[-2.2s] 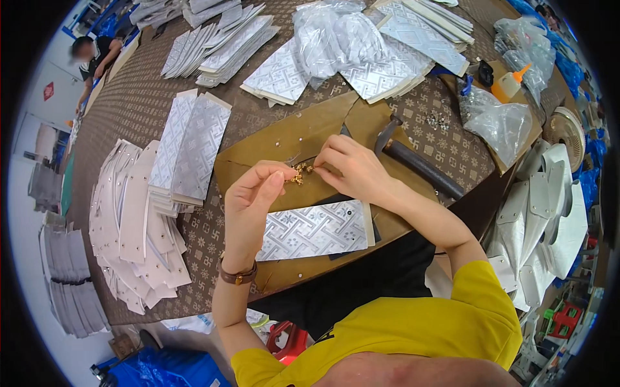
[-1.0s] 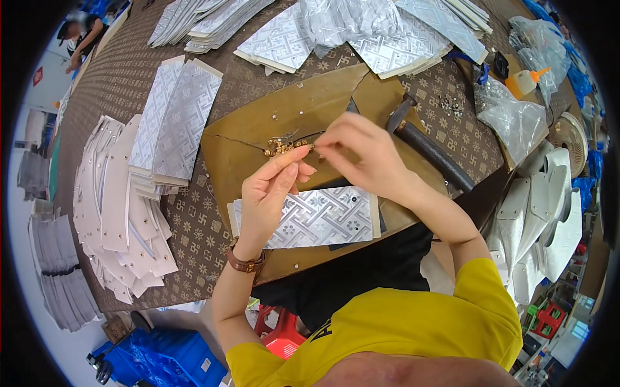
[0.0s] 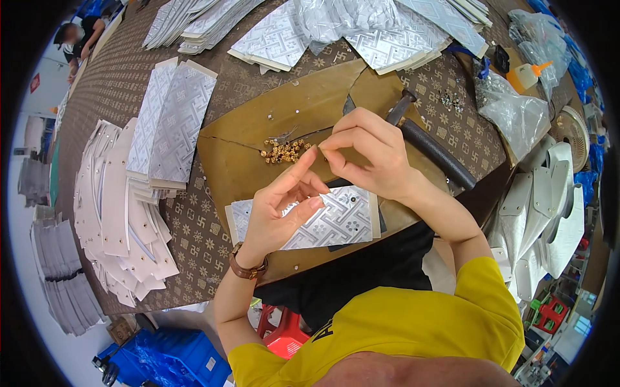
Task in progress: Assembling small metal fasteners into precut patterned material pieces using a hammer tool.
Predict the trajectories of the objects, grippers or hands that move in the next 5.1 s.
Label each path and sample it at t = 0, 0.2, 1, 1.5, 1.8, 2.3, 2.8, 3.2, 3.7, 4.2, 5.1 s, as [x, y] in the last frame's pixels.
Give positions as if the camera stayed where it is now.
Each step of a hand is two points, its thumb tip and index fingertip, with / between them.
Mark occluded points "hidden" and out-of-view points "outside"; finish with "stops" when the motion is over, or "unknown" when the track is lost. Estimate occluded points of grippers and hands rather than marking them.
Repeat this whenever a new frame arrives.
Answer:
left hand: [320, 205]/[311, 150] [320, 207]/[310, 152] [325, 213]/[312, 150] [326, 216]/[311, 148] [313, 224]/[310, 147] [348, 238]/[338, 163] [348, 228]/[350, 172] [345, 233]/[340, 170] [320, 234]/[291, 144] [328, 235]/[298, 145] [334, 226]/[300, 145]
right hand: [325, 152]/[328, 144] [321, 160]/[321, 151] [321, 161]/[320, 155] [327, 160]/[327, 157] [324, 159]/[324, 146] [316, 157]/[311, 182] [311, 166]/[310, 187] [311, 169]/[311, 189] [325, 151]/[324, 145] [323, 164]/[325, 157] [325, 165]/[330, 158]

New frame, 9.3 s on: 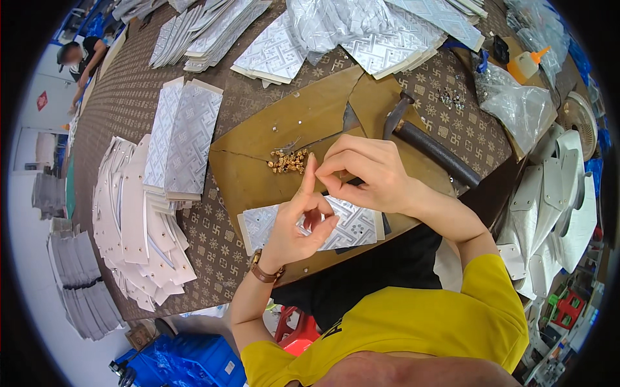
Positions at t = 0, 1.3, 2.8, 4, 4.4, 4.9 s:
left hand: [332, 222]/[303, 154] [322, 233]/[310, 157] [307, 233]/[304, 155] [317, 229]/[315, 161] [322, 210]/[318, 191] [329, 238]/[338, 196]
right hand: [328, 172]/[330, 169] [329, 168]/[326, 162] [330, 172]/[327, 166] [330, 168]/[328, 163] [340, 156]/[336, 151] [345, 158]/[346, 152]

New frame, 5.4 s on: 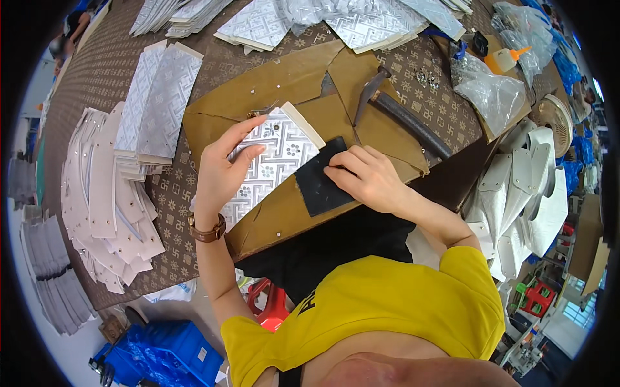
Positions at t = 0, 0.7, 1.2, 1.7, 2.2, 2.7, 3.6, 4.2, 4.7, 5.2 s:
silver patterned panel with pale reverse: [260, 166] [288, 171] [285, 173] [287, 172] [294, 167] [289, 169] [285, 168] [275, 173] stops
left hand: [261, 147]/[262, 120] [293, 165]/[297, 149] [307, 177]/[307, 156] [308, 185]/[307, 158] [309, 185]/[309, 162] stops
right hand: [341, 177]/[336, 172] [352, 162]/[347, 161] [346, 167]/[339, 159] [343, 169]/[337, 161] [392, 118]/[391, 111] [436, 88]/[438, 86] [433, 94]/[433, 90] [375, 145]/[375, 141] [338, 167]/[331, 158] [388, 108]/[401, 95]

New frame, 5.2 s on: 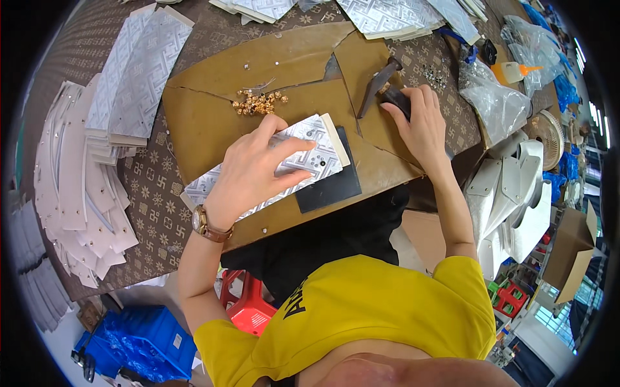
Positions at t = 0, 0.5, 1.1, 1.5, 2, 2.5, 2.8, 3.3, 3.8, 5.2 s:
silver patterned panel with pale reverse: [268, 170] [269, 171] [258, 171] [241, 166] [155, 132] [261, 161] [273, 185] [269, 182] [276, 179] [270, 178]
hammer with dark handle: [403, 104] [381, 156] [408, 122] stops
left hand: [304, 174]/[308, 150] [302, 174]/[301, 140] [262, 115]/[297, 137] [208, 88]/[225, 84] [152, 123]/[167, 88] [261, 142]/[253, 115] [288, 174]/[292, 145] [281, 170]/[294, 160] [290, 180]/[306, 166] [301, 179]/[309, 169]
right hand: [393, 102]/[408, 90] [375, 163]/[379, 148] [291, 131]/[284, 89] [291, 88]/[291, 99] [285, 102]/[286, 96] [334, 169]/[336, 165] [344, 170]/[345, 162] [337, 163]/[335, 154] [336, 164]/[337, 155] [432, 93]/[433, 89]

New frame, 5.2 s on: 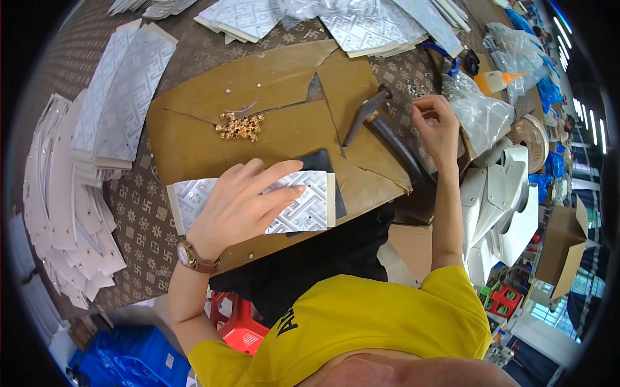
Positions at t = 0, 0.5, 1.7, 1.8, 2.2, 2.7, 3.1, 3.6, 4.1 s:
silver patterned panel with pale reverse: [254, 203] [253, 203] [253, 203] [252, 205] [251, 205] [252, 205] [254, 206] [251, 205] [202, 149]
small dark metal rivet cap: hidden hidden hidden hidden [312, 185] [308, 185] [308, 185] [308, 185] [195, 101]
left hand: [284, 203]/[293, 193] [283, 205]/[289, 195] [285, 209]/[293, 194] [284, 209]/[292, 194] [285, 210]/[294, 194] [287, 209]/[294, 193] [285, 207]/[284, 193] [284, 209]/[283, 190] [189, 126]/[180, 110]
right hand: [415, 108]/[415, 104] [380, 160]/[380, 154] [415, 101]/[416, 99] [415, 107]/[416, 105] [321, 189]/[318, 181] [344, 194]/[339, 182] [393, 144]/[398, 127] [378, 148]/[380, 134] [263, 145]/[263, 136]

